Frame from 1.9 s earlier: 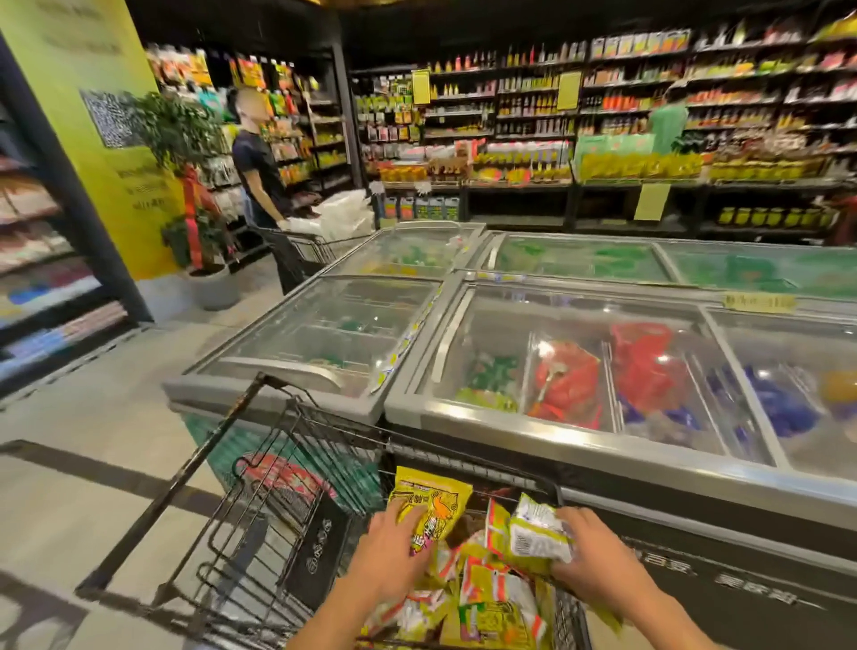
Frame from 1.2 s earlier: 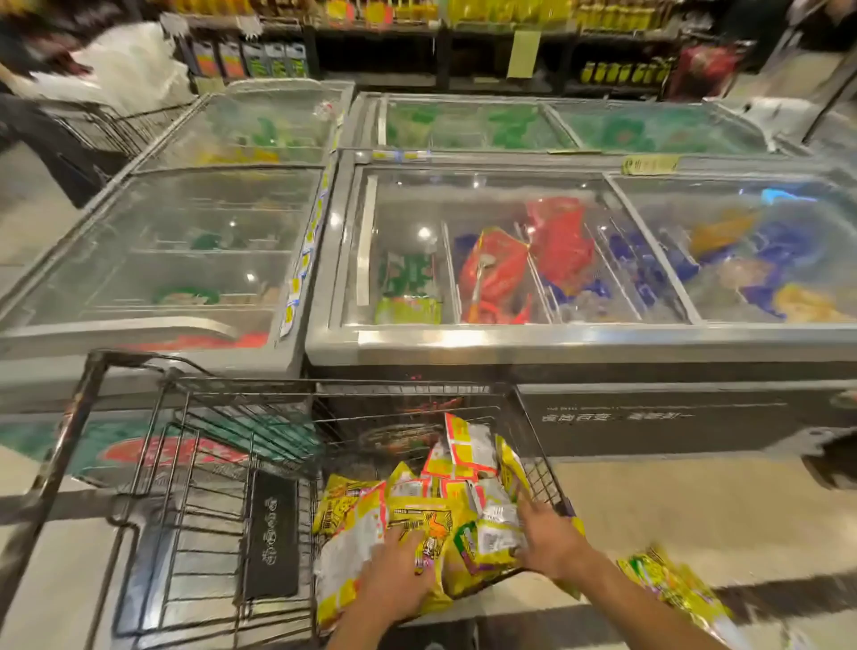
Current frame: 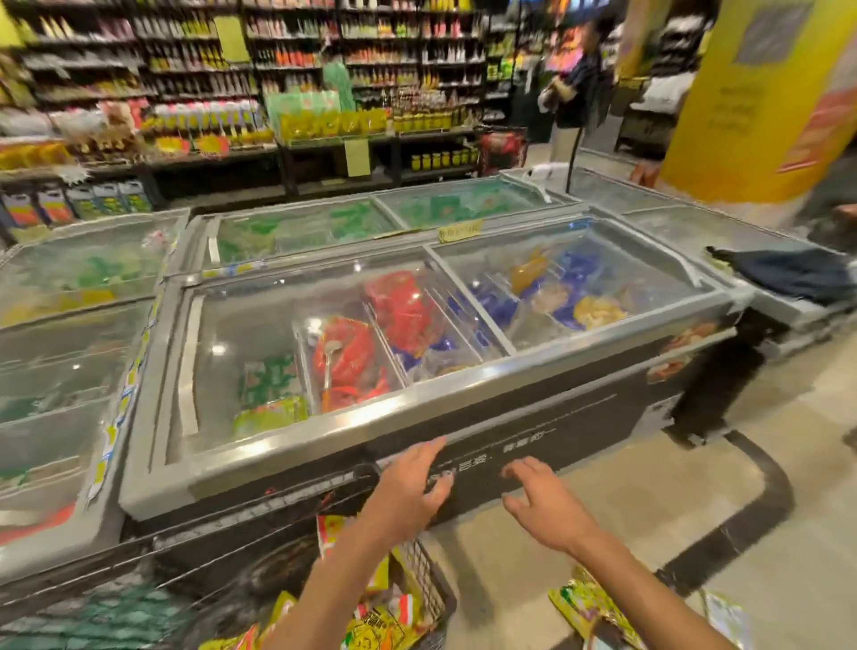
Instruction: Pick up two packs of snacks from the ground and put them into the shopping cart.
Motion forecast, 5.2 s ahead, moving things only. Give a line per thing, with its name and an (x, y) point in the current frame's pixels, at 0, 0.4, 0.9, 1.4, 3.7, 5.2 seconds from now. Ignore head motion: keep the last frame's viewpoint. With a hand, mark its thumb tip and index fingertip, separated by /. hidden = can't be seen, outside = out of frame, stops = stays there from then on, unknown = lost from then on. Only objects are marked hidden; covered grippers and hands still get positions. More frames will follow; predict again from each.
yellow snack pack: (576, 603) (576, 603) (576, 603) (576, 603) (616, 551) (749, 420)
red-edged white snack pack: hidden hidden outside outside (720, 649) outside
left hand: (454, 479)/(450, 441) (691, 488)/(692, 445) (833, 553)/(847, 519) (710, 527)/(715, 508) (618, 564)/(635, 552) (763, 451)/(795, 410)
right hand: (510, 496)/(508, 478) (817, 539)/(797, 525) outside (844, 648)/(844, 645) outside/(713, 636) outside

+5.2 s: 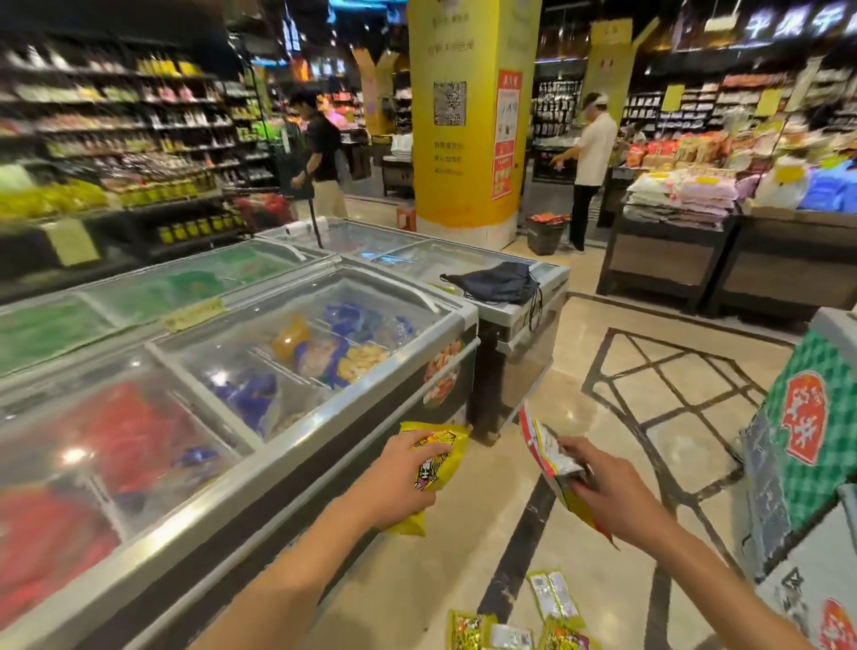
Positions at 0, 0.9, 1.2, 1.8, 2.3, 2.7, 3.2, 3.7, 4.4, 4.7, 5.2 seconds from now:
yellow snack pack: (427, 465) outside outside outside hidden hidden hidden hidden hidden hidden hidden
red-edged white snack pack: (557, 464) outside outside outside outside stops
yellow snack pack with white label: (509, 638) (509, 638) (509, 638) (509, 638) (509, 638) (509, 638) (509, 638) (509, 638) (509, 638) (509, 638) outside
left hand: (433, 499)/(450, 445) outside outside outside outside outside/(238, 613) (413, 642)/(422, 586) (463, 531)/(474, 503) (477, 553)/(483, 534) (476, 621)/(483, 601) outside/(481, 622)
right hand: (562, 481)/(551, 448) outside outside outside outside (448, 638)/(442, 608) outside/(591, 630) (573, 591)/(570, 567) (531, 584)/(535, 557) (522, 641)/(521, 614) outside/(505, 633)

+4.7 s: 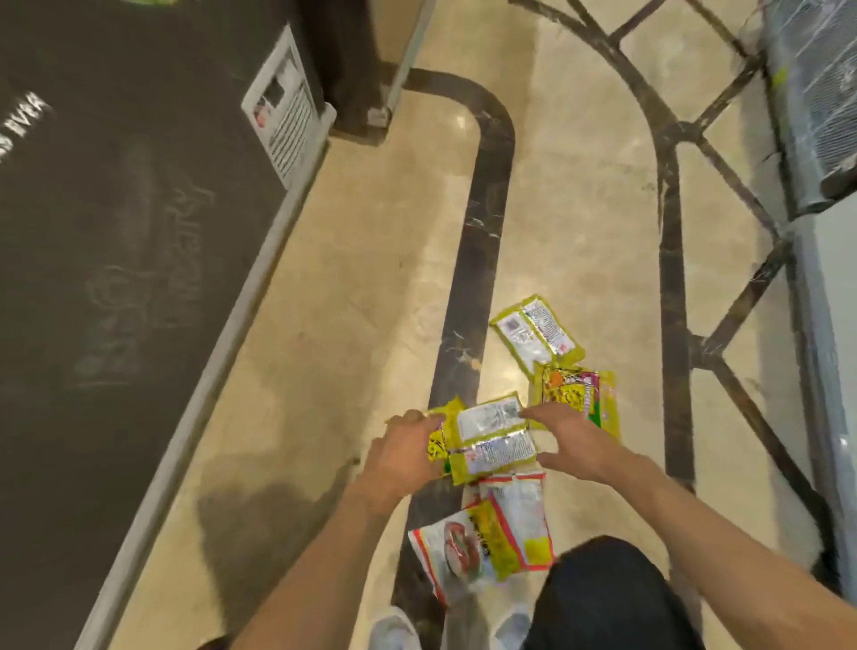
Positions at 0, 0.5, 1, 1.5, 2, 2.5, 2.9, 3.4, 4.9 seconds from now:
yellow snack pack: (439, 436) (426, 444) (435, 387) (422, 108) hidden hidden hidden hidden hidden
yellow snack pack with white label: (490, 438) (483, 446) (505, 388) (761, 46) hidden hidden hidden hidden hidden
left hand: (445, 465)/(447, 417) (439, 482)/(442, 418) (431, 415)/(433, 371) (386, 167)/(407, 42) unknown
right hand: (538, 458)/(522, 410) (499, 470)/(481, 417) (516, 418)/(515, 364) (782, 209)/(795, 4) unknown

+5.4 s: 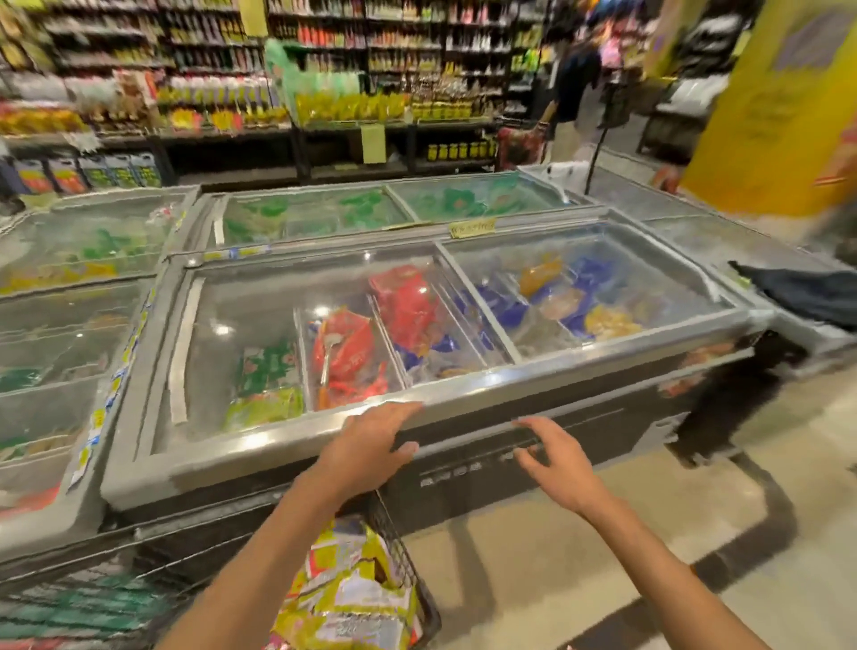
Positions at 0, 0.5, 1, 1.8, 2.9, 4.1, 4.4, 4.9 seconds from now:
red-edged white snack pack: outside outside outside outside outside (699, 475) (575, 448) (338, 524)
red-edged white snack pack: outside outside outside outside outside outside (733, 535) (415, 558)
left hand: (412, 445)/(415, 404) (656, 476)/(660, 437) (686, 590)/(698, 554) outside outside/(606, 637) (726, 497)/(734, 440) (586, 479)/(581, 423) (304, 583)/(299, 533)
right hand: (513, 455)/(509, 426) (800, 544)/(795, 515) outside outside outside outside (746, 532)/(776, 507) (433, 551)/(452, 532)

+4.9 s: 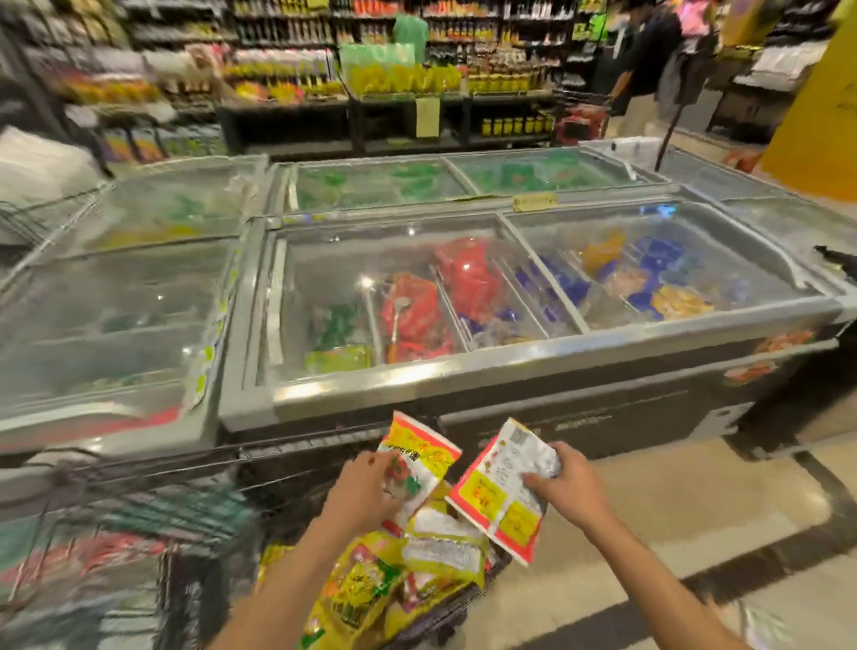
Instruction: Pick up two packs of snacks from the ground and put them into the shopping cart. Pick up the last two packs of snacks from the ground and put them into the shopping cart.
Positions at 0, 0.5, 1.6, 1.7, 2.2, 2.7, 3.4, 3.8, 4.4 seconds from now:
red-edged white snack pack: (412, 465) (366, 560) hidden hidden hidden hidden hidden hidden hidden
red-edged white snack pack: (506, 487) (426, 553) (473, 511) hidden hidden hidden hidden hidden hidden
yellow snack pack with white label: (763, 627) (763, 627) (763, 627) (763, 627) (763, 627) (763, 627) (763, 627) (763, 627) (777, 641)
left hand: (403, 498)/(394, 459) (351, 593)/(354, 557) (565, 382)/(582, 346) (635, 385)/(656, 350) outside outside outside outside (755, 641)/outside
right hand: (521, 482)/(538, 469) (441, 538)/(452, 517) (670, 422)/(664, 403) (766, 443)/(757, 423) outside outside outside outside outside

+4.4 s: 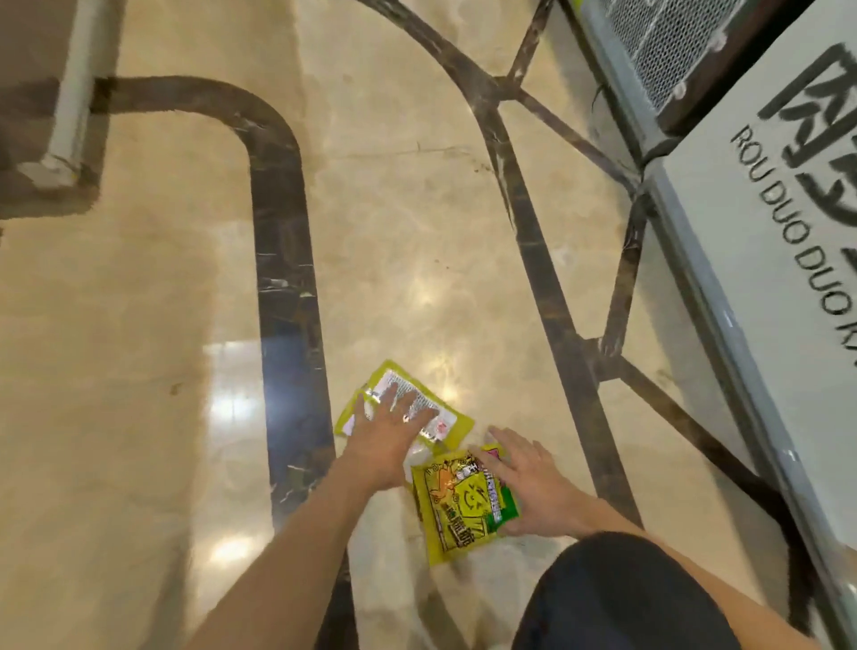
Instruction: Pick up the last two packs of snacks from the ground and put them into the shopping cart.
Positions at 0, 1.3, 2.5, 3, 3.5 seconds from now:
yellow snack pack with white label: (404, 410) outside hidden hidden hidden
yellow snack pack: (463, 500) outside hidden hidden hidden

